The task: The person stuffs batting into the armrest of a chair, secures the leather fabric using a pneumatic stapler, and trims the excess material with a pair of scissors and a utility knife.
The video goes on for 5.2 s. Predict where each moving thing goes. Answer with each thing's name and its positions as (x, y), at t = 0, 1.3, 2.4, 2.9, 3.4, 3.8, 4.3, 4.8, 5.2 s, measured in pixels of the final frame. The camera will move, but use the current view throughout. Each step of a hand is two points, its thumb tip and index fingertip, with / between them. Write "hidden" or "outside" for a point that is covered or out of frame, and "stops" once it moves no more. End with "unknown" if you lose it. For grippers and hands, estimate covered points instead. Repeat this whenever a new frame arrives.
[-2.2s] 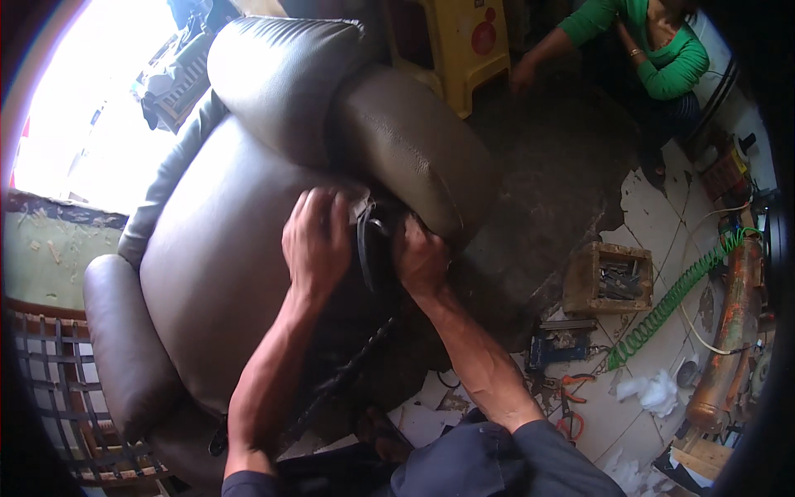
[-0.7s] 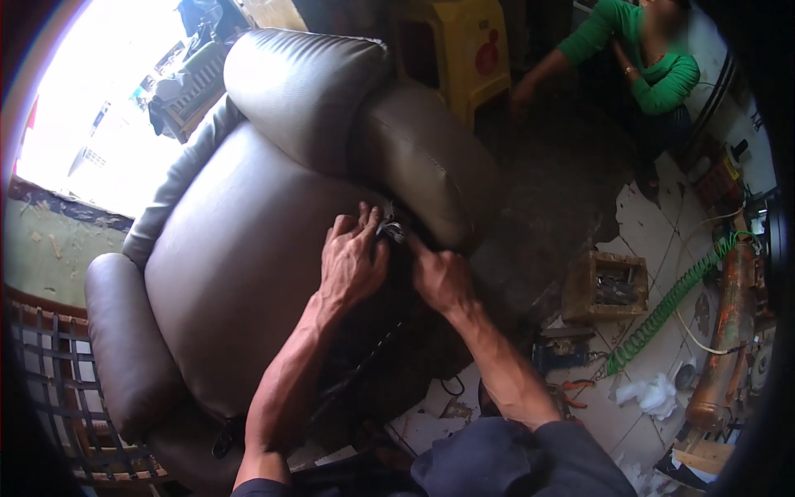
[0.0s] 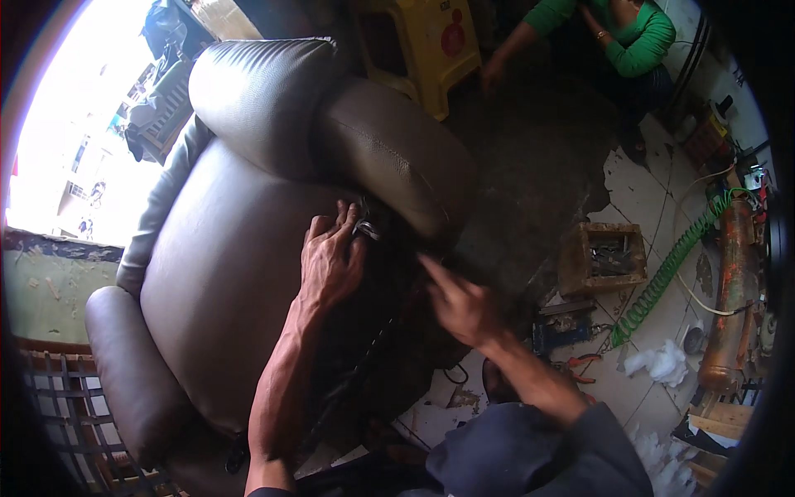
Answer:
brown leather padded chair: (248, 261) (243, 275) (244, 276) (244, 279) (250, 273) (249, 265) (254, 271) (244, 277) (250, 274)
left hand: (360, 243)/(356, 206) (361, 239)/(357, 234) (377, 247)/(361, 234) (452, 279)/(444, 272) (354, 248)/(363, 216) (354, 232)/(349, 234) (381, 241)/(352, 226) (370, 252)/(354, 224) (375, 236)/(364, 217)
right hand: (441, 290)/(436, 257) (383, 201)/(380, 191) (496, 382)/(495, 374) (563, 391)/(566, 386) (399, 318)/(400, 267) (389, 303)/(377, 279) (352, 164)/(342, 165) (381, 196)/(359, 185) (381, 185)/(377, 175)

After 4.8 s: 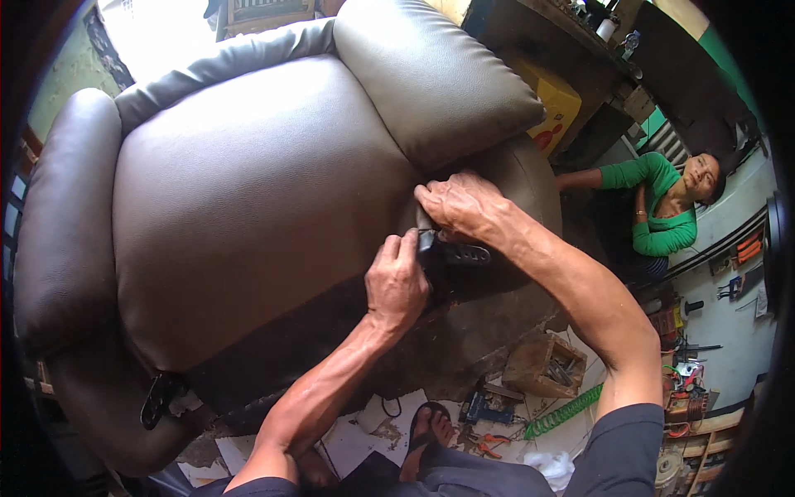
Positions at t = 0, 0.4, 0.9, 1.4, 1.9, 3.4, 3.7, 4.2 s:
brown leather padded chair: (261, 199) (275, 201) (268, 204) (262, 207) (242, 211) (277, 194) (269, 198) (293, 170)
left hand: (411, 262)/(417, 230) (429, 252)/(432, 231) (442, 232)/(440, 225) (443, 221)/(443, 221) (469, 240)/(455, 205) (433, 262)/(448, 219) (425, 240)/(434, 215) (437, 222)/(442, 216)
right hand: (445, 222)/(436, 201) (460, 216)/(460, 206) (466, 218)/(463, 208) (474, 235)/(480, 228) (490, 236)/(489, 224) (492, 258)/(482, 233) (498, 406)/(496, 391) (477, 423)/(482, 402)

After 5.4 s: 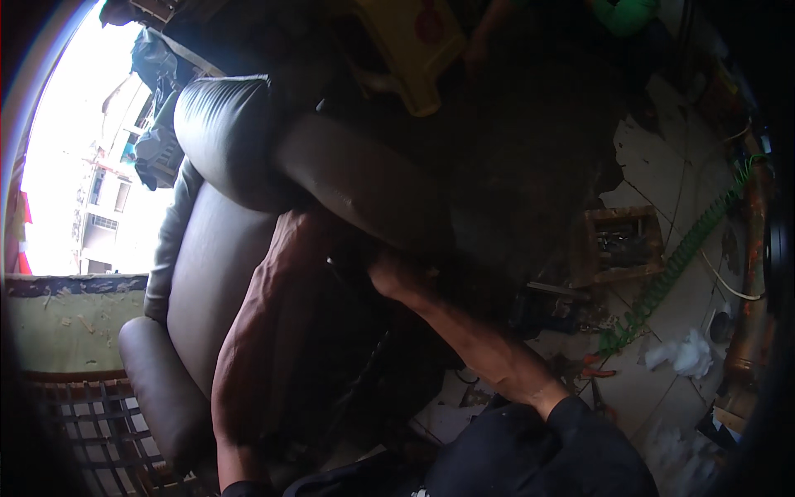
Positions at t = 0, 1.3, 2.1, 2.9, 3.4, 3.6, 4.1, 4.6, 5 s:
blue pneumatic stapler: (547, 313) (505, 318) (522, 281) (409, 256) (396, 239) (398, 234) (535, 294) (569, 303) (569, 303)
brown leather padded chair: (236, 286) (236, 281) (238, 310) (244, 292) (243, 287) (242, 288) (247, 304) (242, 316) (236, 314)
left hand: (349, 227)/(352, 219) (359, 221)/(362, 215) (317, 255)/(320, 238) (340, 239)/(348, 216) (349, 222)/(356, 210) (349, 218)/(354, 214) (362, 233)/(370, 256) (346, 234)/(360, 259) (354, 265)/(366, 276)
right hand: (378, 252)/(382, 240) (517, 327)/(516, 291) (511, 312)/(519, 311) (415, 290)/(416, 269) (402, 275)/(411, 272) (398, 274)/(418, 268) (521, 299)/(529, 271) (332, 158)/(353, 114) (347, 173)/(371, 128)

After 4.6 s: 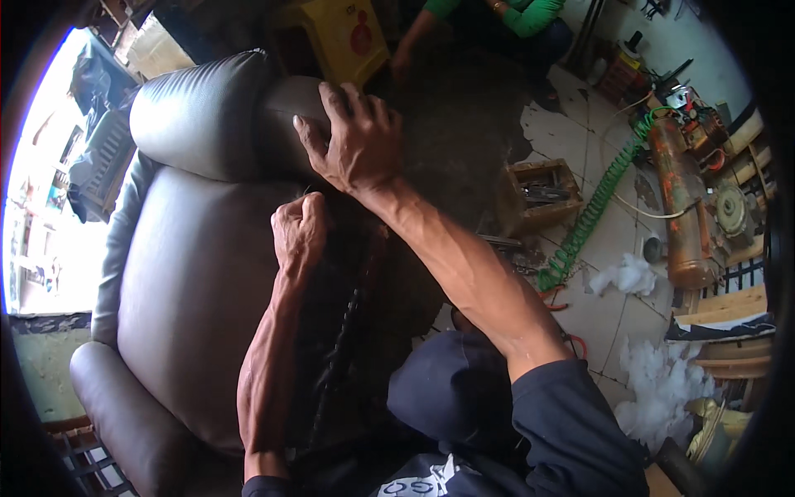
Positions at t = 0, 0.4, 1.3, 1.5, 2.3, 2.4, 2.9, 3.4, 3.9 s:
brown leather padded chair: (211, 292) (203, 293) (203, 309) (199, 301) (207, 298) (192, 297) (197, 300) (191, 310) (188, 296)
left hand: (311, 195)/(320, 223) (319, 224)/(327, 239) (341, 213)/(349, 215) (347, 197)/(351, 198) (349, 185)/(350, 192) (342, 184)/(345, 191) (335, 203)/(347, 224) (320, 237)/(333, 234) (307, 179)/(297, 181)
right hand: (305, 122)/(326, 86) (318, 134)/(342, 96) (308, 100)/(344, 69) (310, 104)/(346, 73) (294, 117)/(318, 83) (261, 167)/(277, 146) (313, 177)/(302, 211) (310, 210)/(303, 216) (366, 231)/(365, 225)

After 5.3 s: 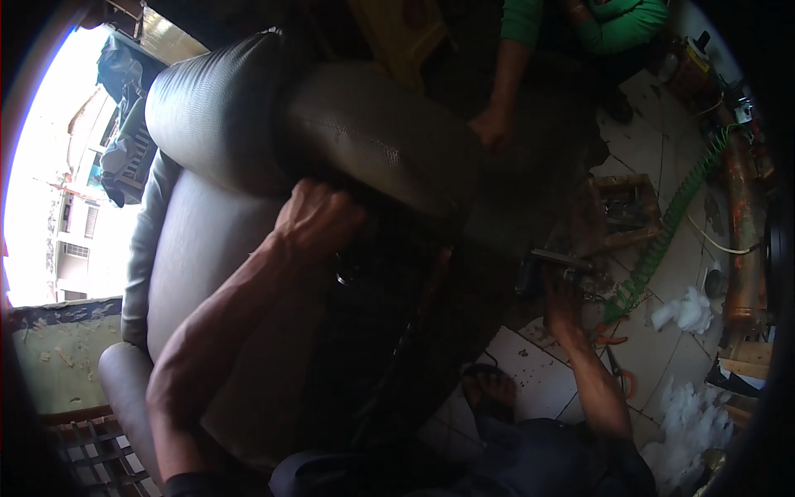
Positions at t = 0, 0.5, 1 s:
brown leather padded chair: (242, 286) (235, 282) (225, 292)
left hand: (341, 220)/(342, 223) (369, 213)/(374, 212) (342, 217)/(338, 218)
right hand: (549, 304)/(545, 273) (386, 243)/(397, 234) (391, 236)/(394, 242)

